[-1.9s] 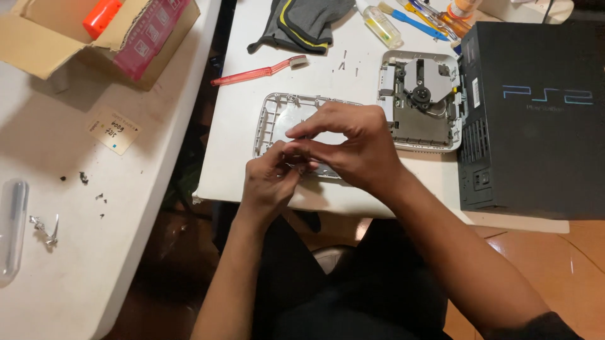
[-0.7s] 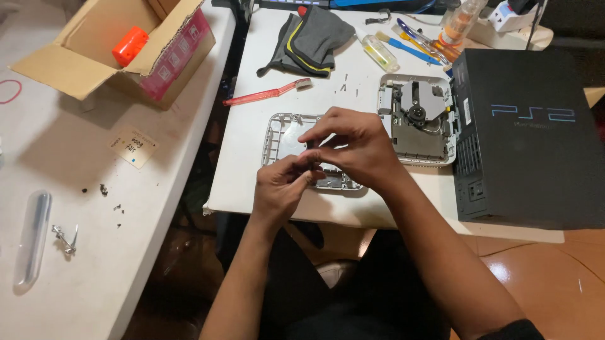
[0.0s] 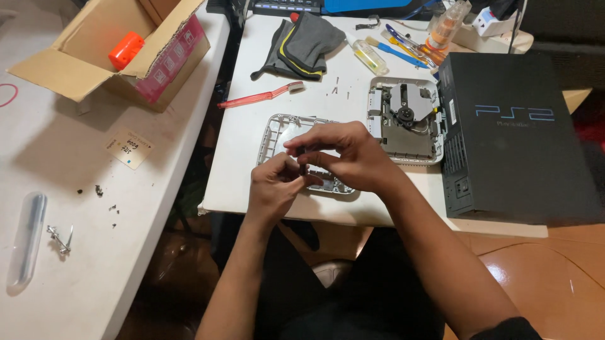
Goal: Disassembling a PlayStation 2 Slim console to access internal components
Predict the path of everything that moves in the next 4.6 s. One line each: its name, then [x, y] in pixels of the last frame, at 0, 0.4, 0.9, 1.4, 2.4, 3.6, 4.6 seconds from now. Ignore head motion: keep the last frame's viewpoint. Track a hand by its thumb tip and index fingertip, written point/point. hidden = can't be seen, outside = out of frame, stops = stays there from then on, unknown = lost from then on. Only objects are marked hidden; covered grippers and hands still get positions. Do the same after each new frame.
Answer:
black precision screwdriver: [302, 159] [303, 155] [300, 156] [294, 161] stops
left hand: [317, 174]/[306, 170] [313, 176]/[310, 172] [305, 172]/[304, 167] [306, 174]/[297, 179] [305, 175]/[303, 166] [312, 172]/[297, 165] [309, 171]/[305, 159]
right hand: [298, 159]/[290, 148] [297, 162]/[294, 145] [294, 167]/[291, 149] [287, 171]/[285, 141] [288, 168]/[281, 155] [309, 171]/[309, 160] [296, 161]/[281, 133]

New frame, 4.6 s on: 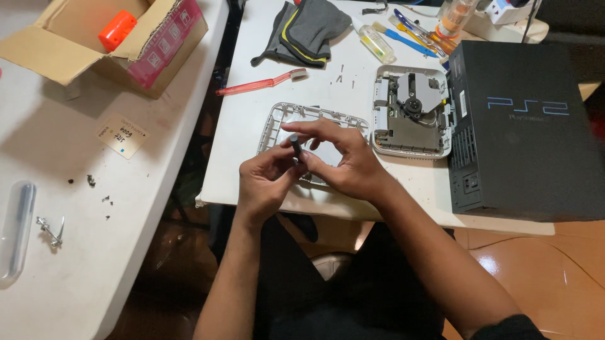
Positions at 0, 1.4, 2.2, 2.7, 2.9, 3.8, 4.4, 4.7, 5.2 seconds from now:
black precision screwdriver: [297, 149] [279, 136] [281, 132] [280, 132] [280, 133] [282, 135] [272, 136] [285, 144] [333, 160]
white console top shell: [315, 142] [315, 142] [315, 142] [315, 142] [315, 142] [315, 142] [315, 142] [333, 141] [342, 137]
left hand: [314, 163]/[310, 151] [289, 151]/[287, 140] [286, 148]/[282, 127] [286, 148]/[282, 125] [283, 148]/[279, 126] [285, 150]/[281, 128] [277, 146]/[274, 126] [302, 158]/[278, 130] [340, 172]/[332, 145]
right hand: [301, 153]/[287, 122] [307, 173]/[301, 172] [307, 166]/[300, 164] [302, 172]/[293, 173] [299, 177]/[291, 173] [348, 101]/[351, 101] [342, 147]/[334, 142] [350, 179]/[343, 171] [349, 179]/[345, 174]

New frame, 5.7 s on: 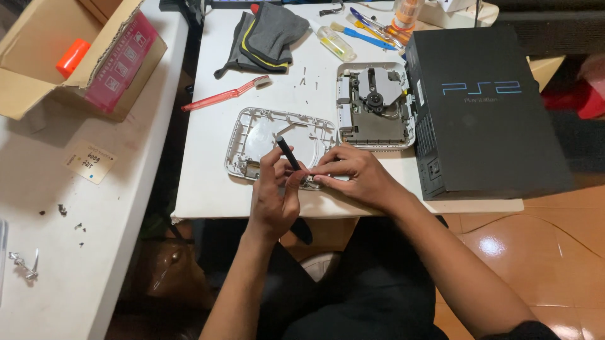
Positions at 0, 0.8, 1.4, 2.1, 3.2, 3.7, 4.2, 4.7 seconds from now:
black precision screwdriver: [292, 159] [298, 164] [309, 166] [314, 164] [314, 156] [310, 159] [304, 164] [311, 167]
left hand: [300, 170]/[289, 144] [304, 175]/[297, 156] [313, 177]/[312, 165] [311, 180]/[307, 175] [311, 173]/[306, 177] [309, 174]/[302, 181] [308, 173]/[296, 182] [308, 181]/[295, 184]
right hand: [317, 178]/[311, 176] [317, 178]/[311, 176] [319, 179]/[313, 178] [305, 173]/[307, 171] [305, 166]/[296, 147] [303, 171]/[299, 158] [300, 181]/[295, 162] [298, 182]/[295, 172]

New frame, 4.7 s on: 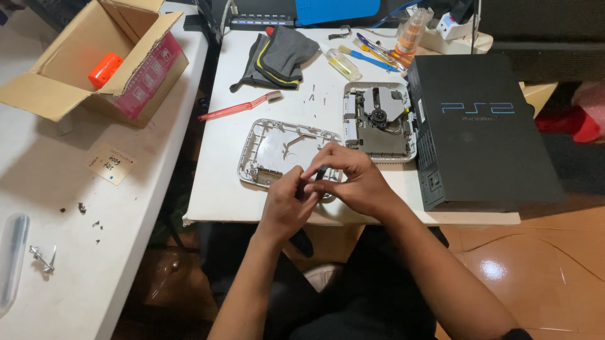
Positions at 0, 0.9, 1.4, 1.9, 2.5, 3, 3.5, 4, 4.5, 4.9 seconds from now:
black precision screwdriver: [320, 175] [319, 168] [307, 173] [297, 168] [278, 163] [277, 164] [257, 170] [231, 188] [247, 185] [243, 185]
metal shield bracket: [267, 177] [267, 177] [267, 177] [267, 177] [267, 177] [267, 177] [267, 177] [283, 180] [291, 172] [292, 170]
left hand: [315, 188]/[303, 191] [321, 177]/[311, 186] [323, 180]/[308, 174] [317, 179]/[303, 176] [299, 169]/[293, 169] [298, 170]/[293, 169] [273, 169]/[263, 153] [241, 161]/[248, 166] [270, 172]/[267, 164] [265, 167]/[261, 157]
right hand: [307, 188]/[305, 178] [311, 179]/[304, 170] [319, 194]/[318, 182] [320, 197]/[320, 186] [316, 189]/[313, 182] [327, 116]/[328, 118] [311, 143]/[307, 134] [302, 185]/[303, 175] [309, 167]/[306, 162] [313, 175]/[314, 161]

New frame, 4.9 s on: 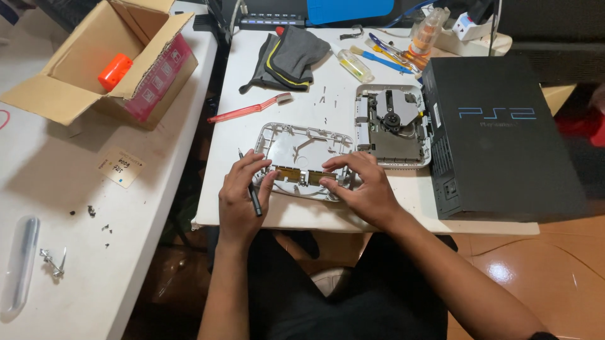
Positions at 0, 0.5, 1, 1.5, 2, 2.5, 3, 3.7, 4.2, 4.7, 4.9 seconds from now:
black precision screwdriver: [252, 191] [249, 194] [250, 193] [237, 192] [235, 194] [234, 194] [235, 185] [235, 181] [243, 185] [237, 148] [237, 118]
white console top shell: [302, 161] [303, 161] [302, 161] [303, 162] [304, 161] [302, 160] [303, 162] [303, 162] [303, 165] [284, 103] [273, 68]
metal shield bracket: [303, 177] [304, 183] [305, 179] [312, 164] [309, 125] [308, 66] [326, 58] [329, 64] stops
left hand: [275, 172]/[271, 163] [275, 177]/[270, 166] [276, 175]/[273, 168] [254, 169]/[253, 155] [255, 169]/[257, 161] [244, 171]/[251, 161] [260, 175]/[261, 167] [254, 170]/[250, 154] [270, 175]/[259, 158] [257, 129]/[241, 121] [253, 105]/[230, 93]
right hand: [324, 182]/[325, 167] [323, 192]/[327, 173] [323, 190]/[324, 175] [330, 175]/[331, 166] [327, 143]/[331, 139] [318, 80]/[325, 54] [341, 74]/[348, 60] [315, 146]/[309, 128] [308, 133]/[301, 119] [348, 138]/[344, 129] [346, 150]/[342, 147]

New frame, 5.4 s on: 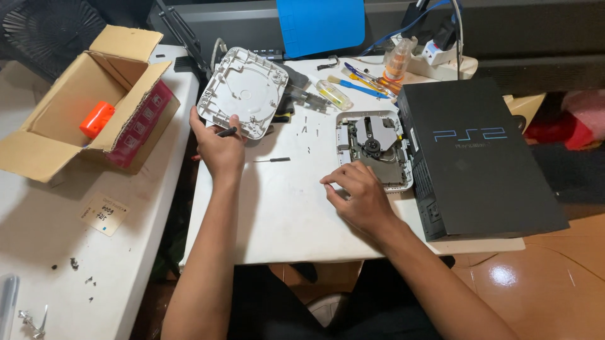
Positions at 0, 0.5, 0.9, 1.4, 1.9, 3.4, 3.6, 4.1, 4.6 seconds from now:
black precision screwdriver: [223, 133] [222, 128] [224, 129] [227, 135] [222, 146] [254, 164] [237, 165] [258, 156] [279, 168]
console base with disc drive: [373, 150] [373, 150] [373, 150] [373, 150] [373, 150] [368, 163] [358, 177] [329, 208] [322, 206]
left hand: [233, 118]/[195, 107] [227, 113]/[193, 105] [230, 117]/[194, 107] [237, 123]/[215, 118] [228, 134]/[210, 119] [243, 144]/[253, 129] [219, 140]/[258, 147] [266, 154]/[276, 150] [284, 176]/[288, 166]
right hand: [329, 186]/[324, 183] [327, 186]/[324, 184] [328, 186]/[323, 184] [328, 186]/[324, 184] [328, 186]/[324, 184] [339, 206]/[354, 211] [341, 213]/[365, 232] [344, 232]/[376, 245] [320, 218]/[326, 178]

